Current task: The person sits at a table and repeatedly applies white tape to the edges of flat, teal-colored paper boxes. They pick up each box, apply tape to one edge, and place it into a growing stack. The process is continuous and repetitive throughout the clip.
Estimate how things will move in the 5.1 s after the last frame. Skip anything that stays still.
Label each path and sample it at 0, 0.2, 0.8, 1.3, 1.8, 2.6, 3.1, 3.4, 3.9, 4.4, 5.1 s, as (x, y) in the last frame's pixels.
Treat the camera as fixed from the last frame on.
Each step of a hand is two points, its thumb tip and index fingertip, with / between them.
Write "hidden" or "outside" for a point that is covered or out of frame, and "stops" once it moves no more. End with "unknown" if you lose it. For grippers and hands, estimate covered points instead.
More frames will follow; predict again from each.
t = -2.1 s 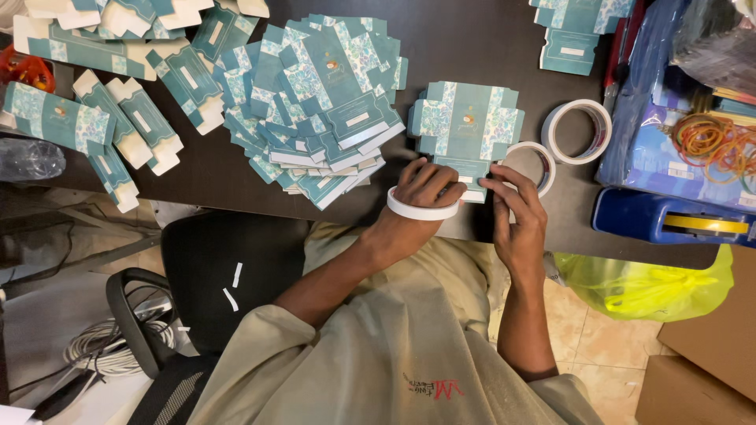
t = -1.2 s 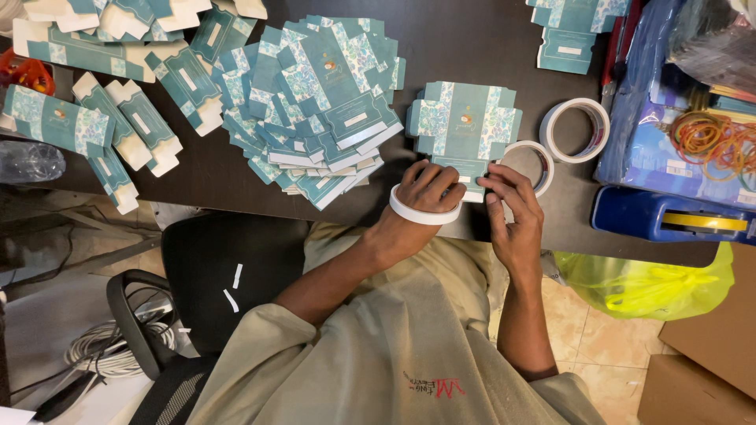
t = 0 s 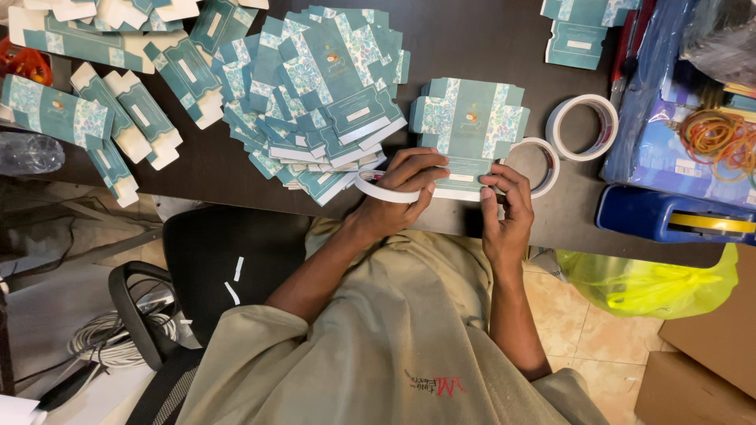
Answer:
white tape roll: (387, 187) (387, 187) (385, 190) (383, 196) (381, 234) (369, 228) (373, 241) (380, 250) (405, 222) (419, 193) (412, 195)
flat teal paper box: (469, 129) (469, 128) (469, 129) (468, 130) (469, 132) (469, 131) (489, 153) (321, 113) (303, 114) stops
left hand: (431, 181)/(451, 172) (432, 181)/(449, 174) (430, 183)/(446, 176) (403, 197)/(421, 188) (427, 253)/(425, 238) (407, 237)/(410, 230) (412, 248)/(418, 246) (423, 258)/(427, 251) (459, 219)/(461, 209) (467, 178)/(469, 172) (464, 197)/(457, 186)
right hand: (488, 187)/(484, 178) (488, 187)/(484, 179) (434, 183)/(449, 161) (429, 182)/(449, 160) (433, 181)/(450, 161) (472, 184)/(468, 180) (547, 188)/(550, 195) (413, 187)/(399, 178) (481, 209)/(488, 200) (504, 190)/(505, 168) (498, 182)/(484, 169)

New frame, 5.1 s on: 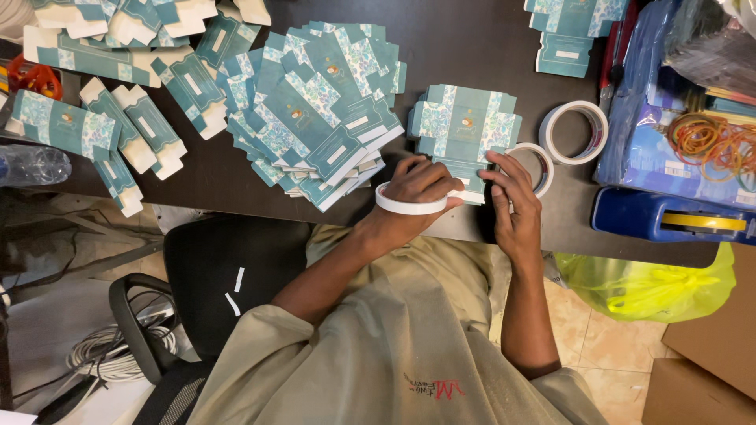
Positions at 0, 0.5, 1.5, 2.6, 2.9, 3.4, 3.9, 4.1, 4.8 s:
white tape roll: (411, 198) (411, 201) (411, 201) (388, 186) (388, 187) (389, 192) (386, 220) (397, 254) (365, 216)
left hand: (462, 199)/(455, 188) (461, 200)/(456, 189) (458, 199)/(454, 190) (431, 185)/(445, 177) (431, 185)/(445, 177) (434, 191)/(444, 178) (422, 224)/(426, 209) (443, 273)/(447, 257) (400, 216)/(408, 204)
right hand: (495, 184)/(481, 172) (492, 184)/(480, 170) (491, 186)/(479, 172) (477, 194)/(478, 175) (477, 194)/(478, 175) (434, 192)/(445, 166) (427, 184)/(444, 164) (426, 182)/(444, 165) (492, 180)/(481, 183)

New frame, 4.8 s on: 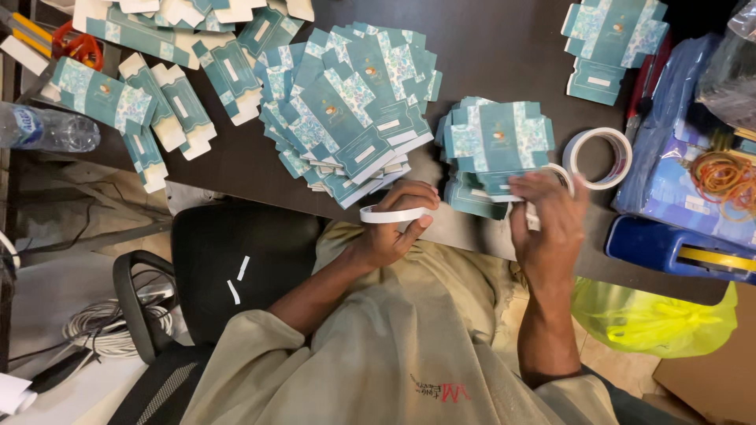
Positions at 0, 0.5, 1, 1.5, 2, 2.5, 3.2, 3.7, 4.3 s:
white tape roll: (393, 214) (407, 219) (418, 199) (433, 233) (439, 207) (452, 211) (452, 213) (417, 193) (412, 192)
flat teal paper box: (501, 146) (342, 127) (323, 135) stops
flat teal paper box: (465, 165) (465, 165) (494, 148) stops
left hand: (428, 217)/(436, 207) (446, 224)/(446, 214) (467, 212)/(465, 185) (484, 240)/(493, 228) (484, 200)/(483, 195) (490, 204)/(486, 201) (490, 207)/(487, 202) (463, 195)/(478, 184) (458, 191)/(476, 183)
right hand: (521, 192)/(511, 193) (442, 198)/(435, 185) (491, 213)/(510, 193) (478, 233)/(479, 213) (531, 205)/(522, 195) (520, 205)/(509, 195) (517, 204)/(509, 196) (507, 202)/(511, 196) (507, 202)/(511, 195)

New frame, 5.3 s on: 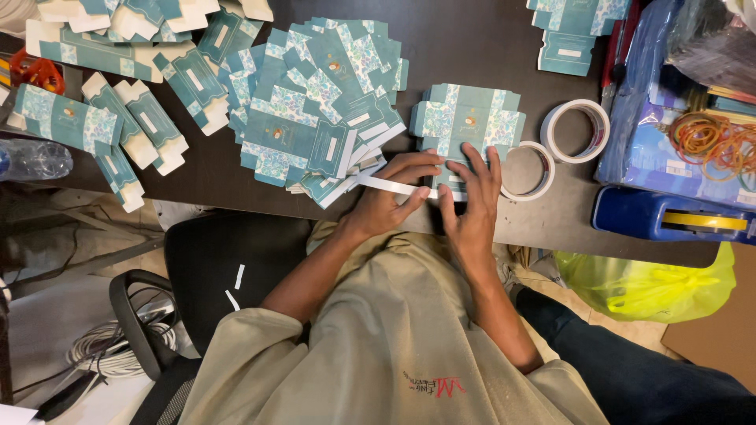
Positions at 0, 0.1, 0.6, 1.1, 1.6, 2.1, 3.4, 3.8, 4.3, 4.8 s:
white tape roll: (390, 185) (388, 186) (405, 257) (387, 240) (383, 237) (417, 195) (422, 196) (407, 190) (389, 178) (389, 178)
flat teal paper box: (469, 133) (469, 133) (470, 132) (466, 128) (285, 122) stops
flat teal paper box: hidden hidden hidden (440, 154) (440, 154) (440, 154) (467, 129) stops
left hand: (429, 187)/(442, 173) (424, 192)/(435, 177) (453, 286)/(455, 268) (431, 265)/(436, 246) (433, 245)/(432, 230) (459, 193)/(455, 187) (464, 200)/(454, 196) (458, 200)/(457, 182) (432, 185)/(442, 177) (433, 185)/(444, 177)
right hand: (442, 185)/(448, 163) (441, 184)/(450, 162) (438, 184)/(451, 164) (488, 179)/(477, 174) (435, 210)/(427, 196) (504, 185)/(492, 175) (493, 186)/(483, 177) (488, 188)/(482, 178) stops

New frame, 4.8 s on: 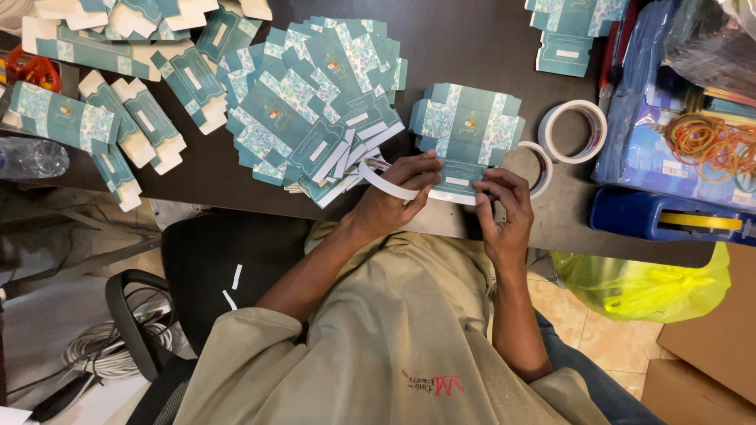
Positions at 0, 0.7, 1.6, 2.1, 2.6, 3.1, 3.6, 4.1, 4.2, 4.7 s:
white tape roll: (387, 178) (389, 179) (391, 176) (390, 193) (393, 211) (387, 218) (364, 205) (361, 212) (364, 219) (381, 245)
flat teal paper box: (467, 135) (470, 132) (469, 131) (469, 135) (467, 135) (470, 130) (468, 136) (480, 119) (490, 121) (309, 125)
left hand: (431, 185)/(442, 178) (433, 184)/(445, 175) (436, 181)/(445, 173) (424, 200)/(432, 190) (426, 225)/(432, 209) (420, 237)/(428, 219) (402, 198)/(411, 195) (401, 207)/(411, 202) (406, 221)/(414, 213) (435, 250)/(437, 241)
right hand: (482, 189)/(478, 179) (444, 185)/(448, 168) (436, 184)/(449, 165) (437, 183)/(451, 168) (435, 180)/(450, 168) (457, 175)/(452, 163) (453, 212)/(454, 181) (516, 169)/(507, 160) (531, 170)/(524, 156) (443, 189)/(418, 170)

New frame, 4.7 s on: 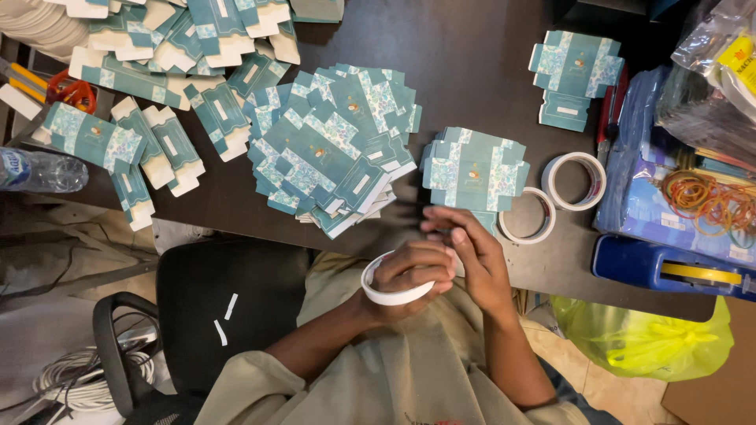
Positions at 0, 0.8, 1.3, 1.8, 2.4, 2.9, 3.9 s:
white tape roll: (397, 277) (420, 263) (401, 234) (408, 229) (430, 226) (432, 226) (397, 214)
left hand: (450, 285)/(452, 277) (469, 253)/(466, 251) (451, 226)/(455, 212) (455, 223)/(458, 216) (472, 229)/(469, 222) (476, 232)/(471, 223) (439, 213)/(458, 208)
right hand: (457, 227)/(434, 208) (478, 244)/(492, 235) (480, 235)/(487, 220) (466, 231)/(486, 209) (503, 225)/(491, 215) (503, 225)/(491, 213) (489, 223)/(490, 215)

